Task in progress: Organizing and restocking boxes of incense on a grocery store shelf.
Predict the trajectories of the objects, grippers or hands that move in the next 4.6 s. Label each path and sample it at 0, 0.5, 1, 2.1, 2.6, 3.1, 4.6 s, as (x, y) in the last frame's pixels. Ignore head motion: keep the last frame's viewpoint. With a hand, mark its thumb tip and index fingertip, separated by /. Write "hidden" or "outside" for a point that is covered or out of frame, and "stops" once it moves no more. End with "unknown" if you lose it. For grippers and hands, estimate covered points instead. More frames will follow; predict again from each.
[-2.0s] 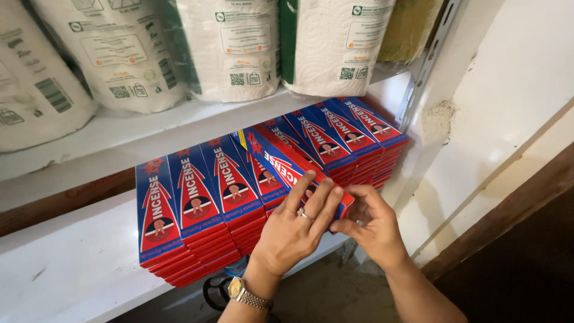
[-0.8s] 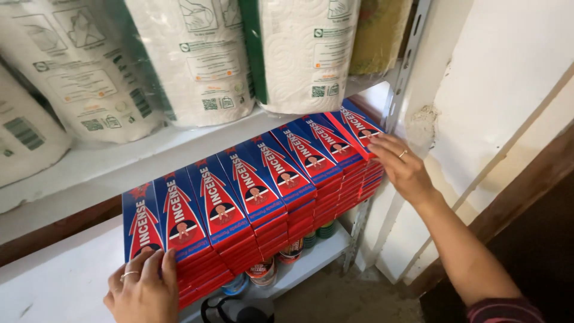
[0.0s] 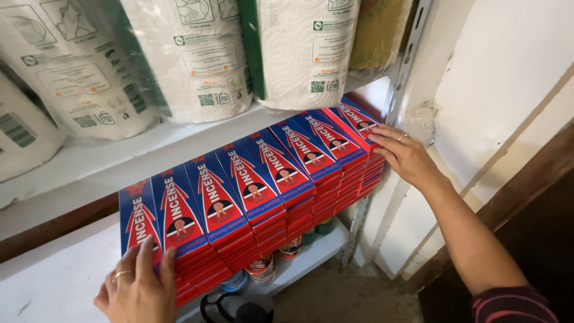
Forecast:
red and blue incense box: (139, 224) (139, 224) (139, 224) (176, 220) (312, 155) (326, 140) (334, 133)
left hand: (172, 258)/(148, 243) (198, 258)/(174, 238) (182, 266)/(142, 252) (187, 273)/(170, 250) (214, 259)/(200, 240) (209, 260)/(201, 242) (145, 283)/(139, 277)
right hand: (376, 152)/(371, 135) (367, 147)/(368, 136) (298, 199)/(295, 184) (214, 242)/(208, 213) (341, 170)/(339, 157) (333, 177)/(334, 161) (175, 292)/(157, 276)

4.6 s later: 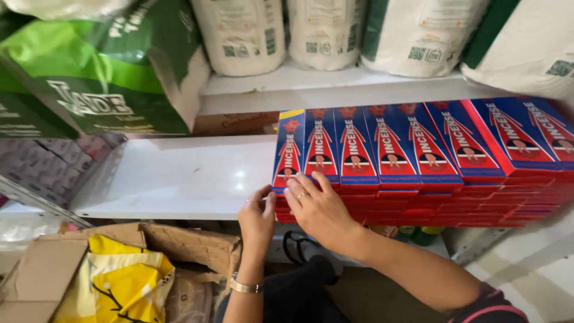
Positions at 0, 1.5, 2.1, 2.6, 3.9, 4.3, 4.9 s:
red and blue incense box: (290, 151) (293, 144) (407, 155) (475, 151) stops
left hand: (272, 192)/(268, 186) (283, 178)/(277, 165) (404, 196)/(387, 174) (469, 196)/(457, 175) (462, 186)/(459, 165) (460, 187)/(458, 164) (458, 202)/(462, 161)
right hand: (298, 207)/(291, 189) (306, 200)/(295, 187) (425, 213)/(416, 204) (498, 212)/(489, 191) outside (521, 191)/(522, 178) (512, 194)/(522, 179)

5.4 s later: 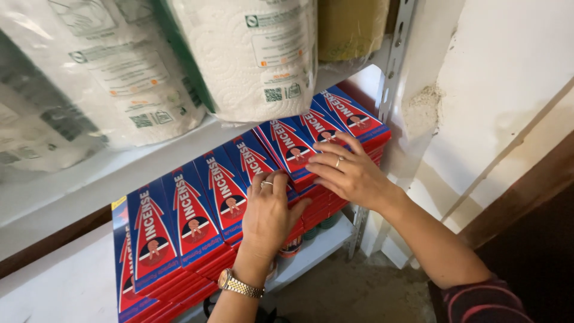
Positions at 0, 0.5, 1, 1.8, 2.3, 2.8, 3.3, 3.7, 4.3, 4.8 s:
red and blue incense box: (291, 145) (293, 133) (292, 139) (290, 146) (298, 149) stops
left hand: (307, 202)/(284, 177) (306, 197)/(289, 173) (305, 195)/(293, 179) (300, 190)/(289, 164) (302, 189)/(290, 165) (305, 186)/(293, 164) (310, 183)/(299, 159) (221, 288)/(216, 272) (156, 310)/(146, 295) (158, 320)/(145, 304)
right hand: (319, 184)/(311, 167) (316, 158)/(319, 147) (317, 167)/(318, 158) (350, 161)/(342, 153) (355, 159)/(346, 156) (349, 162)/(346, 153) (344, 162)/(341, 147) (315, 208)/(304, 209) (186, 292)/(172, 281) (187, 295)/(165, 286)

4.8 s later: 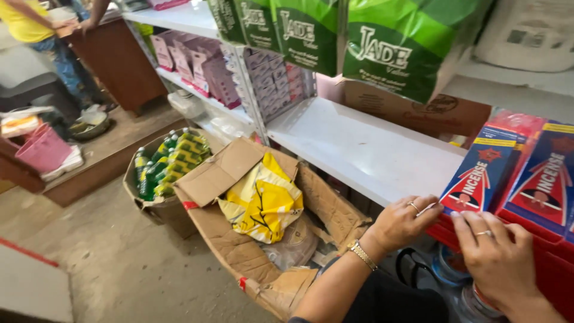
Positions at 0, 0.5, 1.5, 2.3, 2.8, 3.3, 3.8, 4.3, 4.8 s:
red and blue incense box: (478, 175) (484, 178) outside outside outside outside outside outside outside
left hand: (429, 223)/(439, 207) (458, 234)/(467, 217) (520, 263)/(538, 236) (503, 255)/(523, 236) (499, 253)/(518, 233) (488, 252)/(506, 233) (472, 241)/(483, 223) (475, 243)/(495, 226) (442, 209)/(443, 190)
right hand: (465, 237)/(460, 215) (505, 244)/(495, 225) outside outside outside outside outside outside outside

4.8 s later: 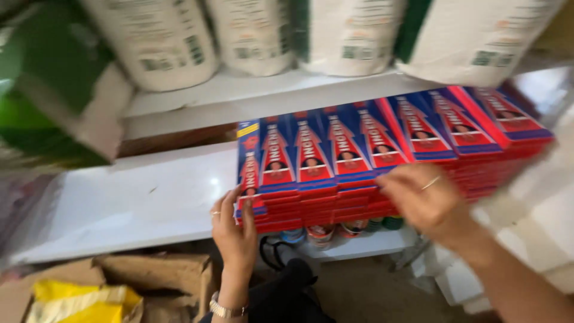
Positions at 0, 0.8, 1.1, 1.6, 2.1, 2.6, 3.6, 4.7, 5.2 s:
red and blue incense box: (248, 169) (256, 169) (255, 168) (222, 168) (398, 156) (460, 132) (460, 125) (475, 115) (475, 115)
left hand: (248, 201)/(238, 186) (247, 206)/(243, 201) (246, 198)/(233, 192) (209, 213)/(205, 199) (367, 194)/(364, 177) (453, 171)/(442, 145) (454, 165)/(449, 139) (255, 229)/(240, 220) (257, 222)/(249, 216)
right hand: (390, 190)/(386, 179) (300, 199)/(294, 187) (296, 200)/(292, 189) (290, 200)/(286, 181) (413, 214)/(435, 187) (480, 175)/(497, 162) (502, 161)/(511, 145) (358, 268)/(350, 258) (320, 275)/(313, 267)

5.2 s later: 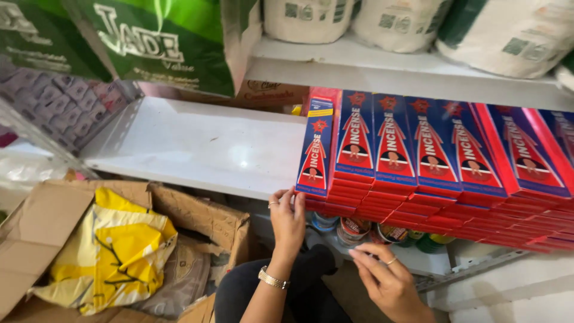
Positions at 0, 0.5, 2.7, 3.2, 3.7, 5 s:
red and blue incense box: (316, 148) (312, 150) (541, 146) (541, 147) (540, 148) (525, 146)
left hand: (301, 194)/(293, 187) (290, 182)/(285, 174) unknown
right hand: (358, 262)/(354, 251) (359, 264)/(356, 253) (537, 205)/(512, 179) (519, 200)/(513, 176) (521, 198)/(514, 175) (305, 215)/(307, 198)

